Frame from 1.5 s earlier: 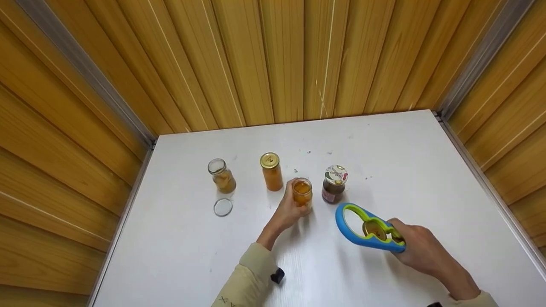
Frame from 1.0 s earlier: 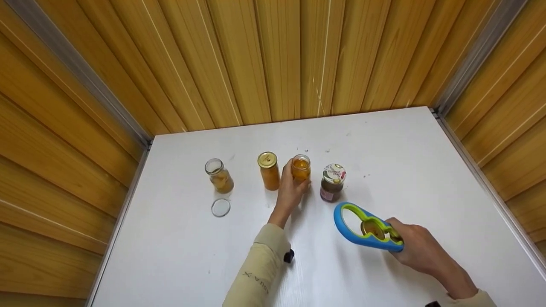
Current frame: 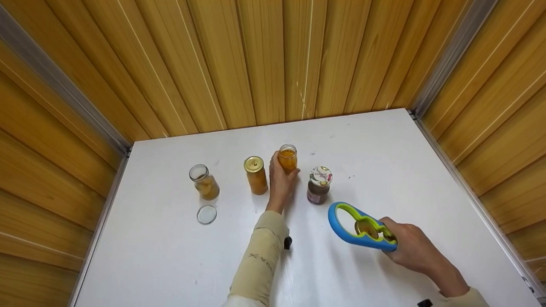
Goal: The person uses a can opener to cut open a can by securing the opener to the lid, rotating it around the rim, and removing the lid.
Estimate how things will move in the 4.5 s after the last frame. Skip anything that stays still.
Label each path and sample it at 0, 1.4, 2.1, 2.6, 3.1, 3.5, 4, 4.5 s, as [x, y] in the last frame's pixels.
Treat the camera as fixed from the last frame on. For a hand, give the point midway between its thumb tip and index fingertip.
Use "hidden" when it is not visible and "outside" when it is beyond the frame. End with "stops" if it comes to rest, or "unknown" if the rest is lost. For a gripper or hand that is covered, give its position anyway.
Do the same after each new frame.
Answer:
blue and green jar opener: [363, 227] [333, 218] [316, 224] [307, 225] [302, 228] [302, 227] [310, 224] [326, 221]
gold metal jar lid: [366, 229] [338, 220] [323, 225] [314, 227] [308, 230] [306, 231] [298, 228] [281, 219]
left hand: [292, 163] [304, 202] [313, 218] [314, 220] [310, 222] [309, 222] [304, 229] [288, 214]
right hand: [382, 242] [355, 232] [339, 235] [332, 236] [326, 237] [323, 235] [329, 231] [346, 231]

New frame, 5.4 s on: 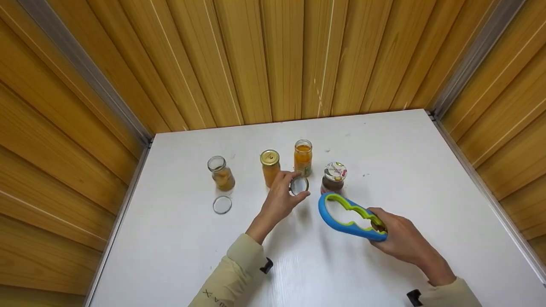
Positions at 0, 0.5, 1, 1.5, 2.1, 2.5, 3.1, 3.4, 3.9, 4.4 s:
left hand: [310, 187] [313, 187] [311, 188] [313, 190] [313, 192] [303, 185] [273, 181] [271, 168] [279, 162] [279, 168]

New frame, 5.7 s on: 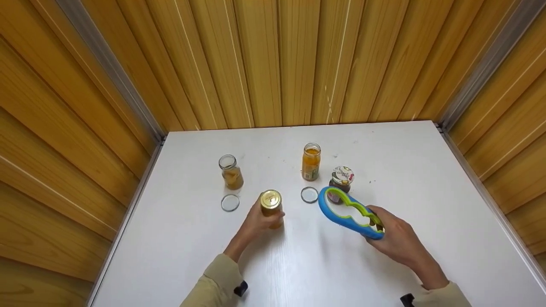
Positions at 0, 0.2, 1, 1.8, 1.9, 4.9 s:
blue and green jar opener: [351, 213] [347, 209] [318, 218] [311, 223] [311, 222] [312, 242]
plain glass jar of orange fruit: [272, 209] [275, 214] [304, 230] [316, 236] [316, 235] [308, 261]
gold metal jar lid: [270, 199] [273, 205] [304, 222] [317, 224] [317, 224] [320, 237]
left hand: [284, 206] [287, 212] [317, 232] [329, 232] [329, 231] [320, 270]
right hand: [370, 225] [365, 222] [341, 226] [337, 230] [338, 230] [340, 237]

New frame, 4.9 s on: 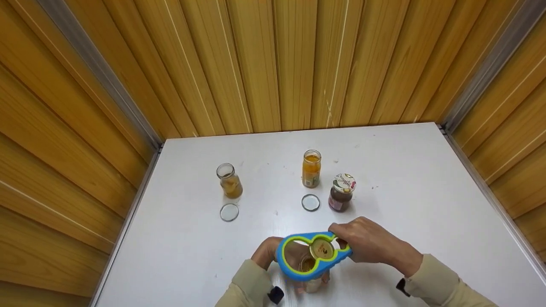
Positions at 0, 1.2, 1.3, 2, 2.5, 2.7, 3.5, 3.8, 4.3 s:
blue and green jar opener: [314, 254] [352, 231] [353, 230] [355, 230] stops
plain glass jar of orange fruit: [311, 274] [288, 260] [285, 259] [273, 229] [269, 207] [269, 202] [266, 180] [265, 176] [266, 173]
gold metal jar lid: [322, 249] [358, 232] [359, 232] [360, 232] stops
left hand: [323, 284] [297, 273] [295, 271] [286, 232] [281, 205] [280, 198] [273, 178] [271, 174] [272, 171]
right hand: [343, 249] [376, 242] [377, 242] [378, 242] stops

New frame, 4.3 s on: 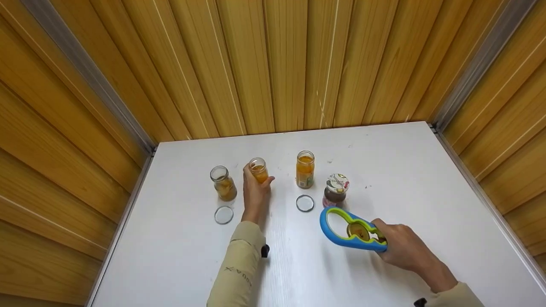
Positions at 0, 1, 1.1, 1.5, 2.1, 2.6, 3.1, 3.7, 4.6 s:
blue and green jar opener: [353, 230] [353, 230] [353, 231] [352, 230] [348, 228] [336, 229] [324, 232] [317, 240] [314, 247]
gold metal jar lid: [358, 232] [358, 232] [357, 232] [357, 231] [353, 229] [341, 231] [330, 233] [323, 241] [321, 248]
left hand: [266, 172] [264, 180] [264, 182] [269, 188] [285, 200] [302, 212] [320, 226] [324, 236] [327, 243]
right hand: [375, 242] [375, 242] [375, 242] [375, 241] [370, 240] [361, 240] [349, 242] [342, 248] [338, 255]

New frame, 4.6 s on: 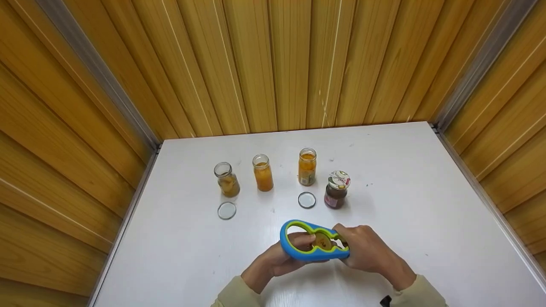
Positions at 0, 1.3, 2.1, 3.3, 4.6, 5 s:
blue and green jar opener: [315, 241] [320, 239] [332, 237] [342, 235] [346, 235] [349, 236]
gold metal jar lid: [322, 242] [305, 242] [280, 234] [260, 204] [265, 205] [264, 204]
left hand: [328, 237] [316, 241] [285, 227] [271, 203] [275, 205] [275, 206]
right hand: [339, 250] [340, 246] [351, 246] [363, 246] [367, 246] [369, 247]

